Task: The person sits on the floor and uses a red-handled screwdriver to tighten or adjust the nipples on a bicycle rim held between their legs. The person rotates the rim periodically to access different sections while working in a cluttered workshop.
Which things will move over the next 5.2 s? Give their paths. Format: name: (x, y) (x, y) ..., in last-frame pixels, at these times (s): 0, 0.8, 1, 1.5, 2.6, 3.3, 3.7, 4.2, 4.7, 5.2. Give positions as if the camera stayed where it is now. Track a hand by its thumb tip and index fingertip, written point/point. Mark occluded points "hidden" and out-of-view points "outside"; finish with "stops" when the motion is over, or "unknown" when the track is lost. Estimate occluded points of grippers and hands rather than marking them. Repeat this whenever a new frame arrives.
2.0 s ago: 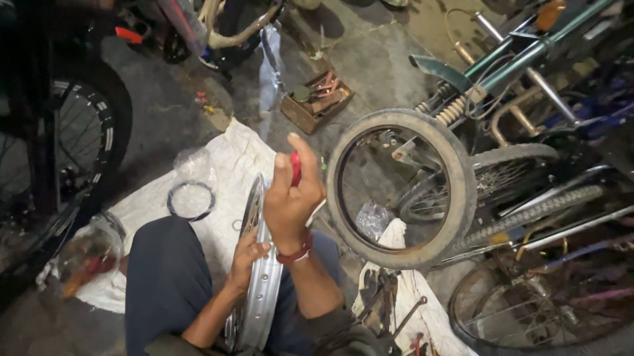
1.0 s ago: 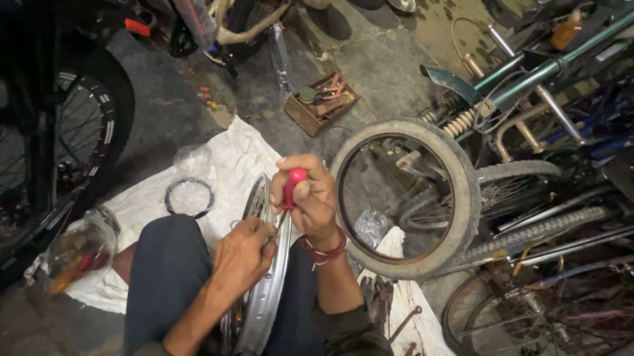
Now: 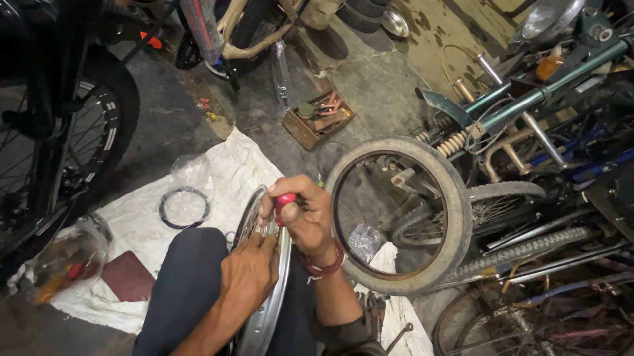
silver spoked bicycle rim: (263, 282) (266, 285) (262, 287) (268, 282) (266, 291) (261, 287) (260, 281) (264, 270) (255, 273) (251, 274)
red-handled screwdriver: (280, 213) (285, 205) (287, 199) (296, 197) (293, 216) (301, 199) (307, 206) (303, 282) (267, 237) (286, 222)
left hand: (275, 250)/(273, 247) (275, 244)/(272, 241) (268, 242)/(265, 236) (280, 242)/(277, 240) (278, 248)/(269, 230) (270, 247)/(260, 230) (267, 246)/(257, 243) (271, 240)/(262, 224) (254, 238)/(249, 211) (262, 229)/(267, 221)
right hand: (290, 211)/(274, 193) (292, 208)/(276, 188) (297, 202)/(281, 186) (296, 196)/(290, 179) (285, 212)/(280, 188) (295, 187)/(300, 175) (300, 207)/(293, 206) (266, 263)/(265, 250) (255, 232)/(256, 204) (274, 219)/(284, 203)

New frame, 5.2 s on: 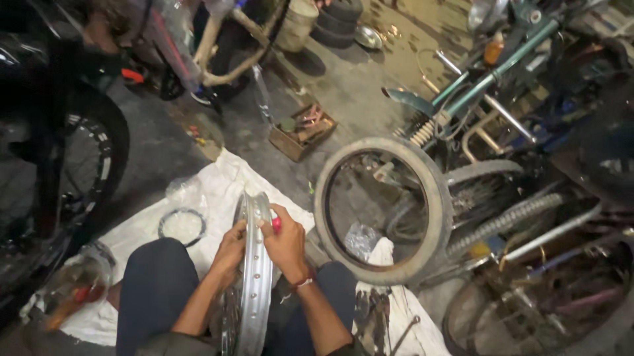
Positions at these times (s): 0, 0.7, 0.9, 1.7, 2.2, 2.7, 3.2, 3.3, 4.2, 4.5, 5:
silver spoked bicycle rim: (252, 279) (256, 264) (255, 265) (257, 241) (257, 242) (257, 243) (257, 245) (258, 245) (253, 272) (250, 281) (254, 271)
red-handled screwdriver: (276, 225) (295, 228) (311, 243) (307, 241) (311, 239) (311, 240) (309, 238) (306, 238) (290, 254) stops
left hand: (258, 237)/(263, 229) (256, 245)/(264, 235) (255, 240)/(262, 227) (262, 231)/(267, 226) (263, 232)/(268, 227) (262, 231)/(267, 227) (263, 234)/(268, 228) (262, 235)/(268, 227) (259, 253)/(249, 233) (257, 261)/(261, 254) (260, 258)/(262, 250)
right hand: (264, 224)/(272, 207) (278, 229)/(290, 201) (298, 245)/(299, 216) (339, 250)/(338, 247) (347, 248)/(343, 244) (346, 248)/(343, 245) (344, 245)/(339, 239) (344, 246)/(332, 239) (331, 271)/(296, 251) (323, 275)/(300, 256) (317, 267)/(305, 251)

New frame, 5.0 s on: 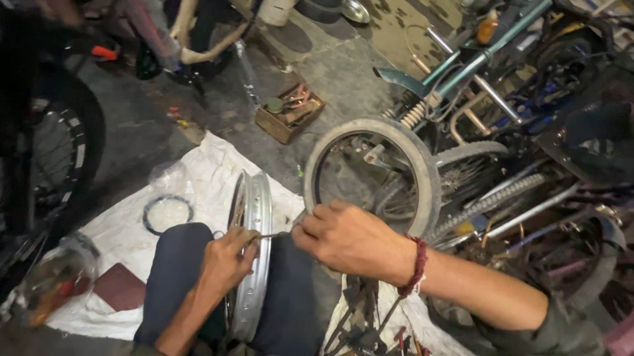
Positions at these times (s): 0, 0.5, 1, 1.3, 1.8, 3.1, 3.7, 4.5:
silver spoked bicycle rim: (250, 257) (249, 256) (239, 244) (245, 248) (247, 250) (248, 264) (247, 265) (253, 269)
left hand: (255, 244)/(256, 236) (255, 241)/(253, 236) (242, 230)/(241, 225) (248, 235)/(246, 229) (248, 239)/(249, 231) (254, 241)/(253, 235) (256, 244)/(254, 240) (261, 245)/(258, 242)
right hand: (318, 248)/(305, 232) (315, 245)/(306, 232) (304, 248)/(297, 233) (312, 244)/(302, 228) (313, 248)/(312, 236) (318, 252)/(299, 233) (315, 248)/(302, 233) (332, 251)/(308, 234)

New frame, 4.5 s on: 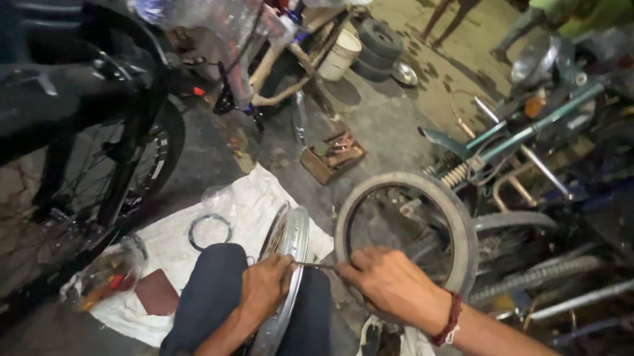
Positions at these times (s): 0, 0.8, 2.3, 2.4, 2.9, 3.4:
right hand: (364, 292)/(345, 269) (360, 287)/(348, 271) (357, 286)/(346, 269) (353, 286)/(349, 275) (356, 288)/(349, 273) (376, 285)/(347, 265)

